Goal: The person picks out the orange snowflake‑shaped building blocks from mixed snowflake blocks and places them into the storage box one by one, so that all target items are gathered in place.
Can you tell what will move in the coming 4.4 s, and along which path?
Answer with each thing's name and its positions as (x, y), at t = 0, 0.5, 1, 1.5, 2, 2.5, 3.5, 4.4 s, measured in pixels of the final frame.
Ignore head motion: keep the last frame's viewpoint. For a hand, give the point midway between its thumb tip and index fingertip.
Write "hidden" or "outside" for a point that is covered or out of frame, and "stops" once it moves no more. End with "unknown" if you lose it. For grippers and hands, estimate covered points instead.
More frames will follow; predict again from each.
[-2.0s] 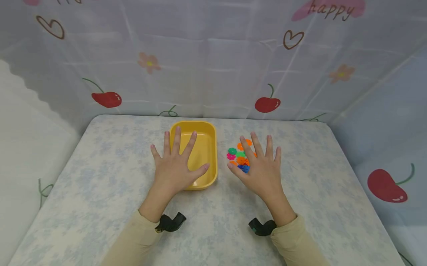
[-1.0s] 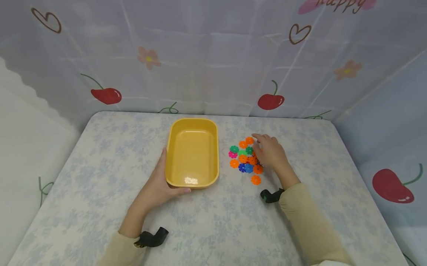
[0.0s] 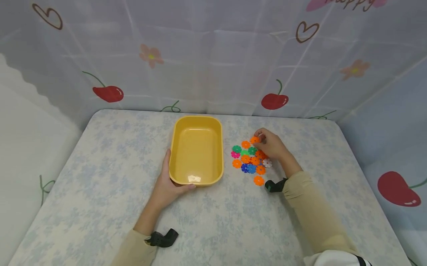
orange snowflake block: (255, 140) (231, 123) (194, 130) (188, 134) stops
orange snowflake block: (246, 145) (246, 145) (246, 145) (246, 145) (246, 145) (246, 145) (246, 140) (193, 142)
right hand: (256, 140) (232, 123) (195, 129) (190, 132) (192, 127) (231, 124) (248, 139) (197, 140)

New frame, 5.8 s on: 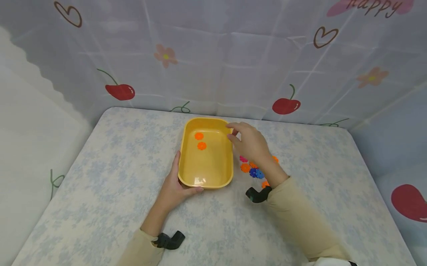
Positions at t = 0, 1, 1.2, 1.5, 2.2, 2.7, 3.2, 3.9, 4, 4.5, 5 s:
orange snowflake block: (276, 159) (276, 159) (278, 158) (274, 154) (218, 140) (196, 150) (192, 154) stops
right hand: (228, 132) (277, 159) (280, 159) (276, 153) (219, 140) (197, 150) (193, 152) (213, 134) (225, 133) (271, 149) (271, 156)

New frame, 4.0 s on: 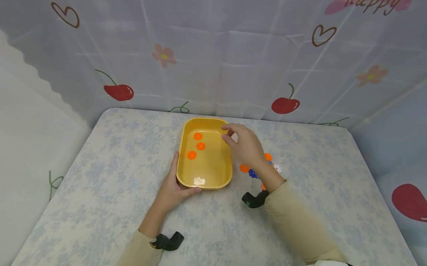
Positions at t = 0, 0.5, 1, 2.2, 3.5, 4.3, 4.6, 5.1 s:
orange snowflake block: (268, 157) (268, 157) (267, 157) (201, 139) (200, 161) stops
right hand: (224, 133) (270, 149) (270, 156) (204, 138) (204, 160) (242, 148) (254, 160) (256, 161)

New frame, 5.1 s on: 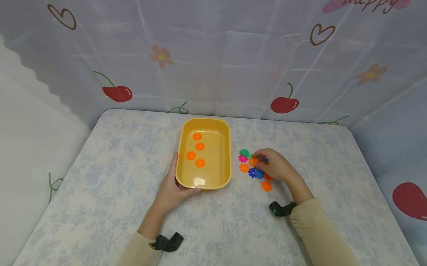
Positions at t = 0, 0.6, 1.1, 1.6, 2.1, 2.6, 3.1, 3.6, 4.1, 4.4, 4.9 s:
orange snowflake block: (254, 162) (244, 150) (204, 159) (190, 170) stops
orange snowflake block: (244, 168) (244, 168) (244, 168) (244, 168) (244, 168) (244, 168) (244, 168) (244, 169) (246, 160) (239, 139) (214, 137)
right hand: (255, 161) (244, 150) (205, 159) (192, 169) (191, 171) (209, 154) (244, 168) (244, 170) (247, 160) (240, 139) (215, 137)

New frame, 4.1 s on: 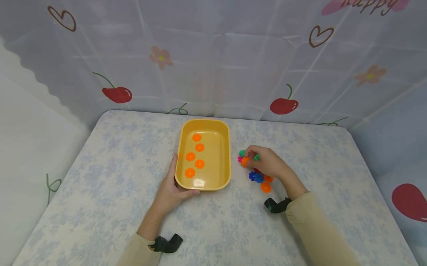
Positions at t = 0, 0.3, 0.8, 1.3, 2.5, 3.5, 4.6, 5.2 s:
orange snowflake block: (246, 161) (238, 140) (214, 138) stops
orange snowflake block: (262, 168) (262, 168) (262, 168) (262, 168) (262, 168) (262, 166) (209, 150) (205, 157)
right hand: (247, 161) (239, 140) (214, 138) (217, 140) (260, 144) (263, 168) (210, 152) (205, 156)

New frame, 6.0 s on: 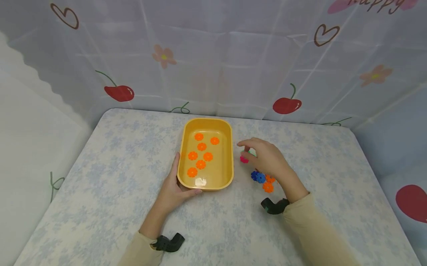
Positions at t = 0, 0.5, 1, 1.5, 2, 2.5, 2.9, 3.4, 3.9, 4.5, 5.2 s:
orange snowflake block: (270, 178) (271, 177) (271, 176) (256, 163) (216, 167) (205, 177) stops
orange snowflake block: (275, 169) (275, 169) (275, 169) (275, 169) (275, 169) (275, 169) (275, 169) (275, 168) (275, 166) (277, 165) (235, 150)
right hand: (241, 151) (270, 176) (272, 176) (257, 163) (216, 167) (205, 176) (208, 177) (242, 156) (273, 164) (275, 166) (236, 150)

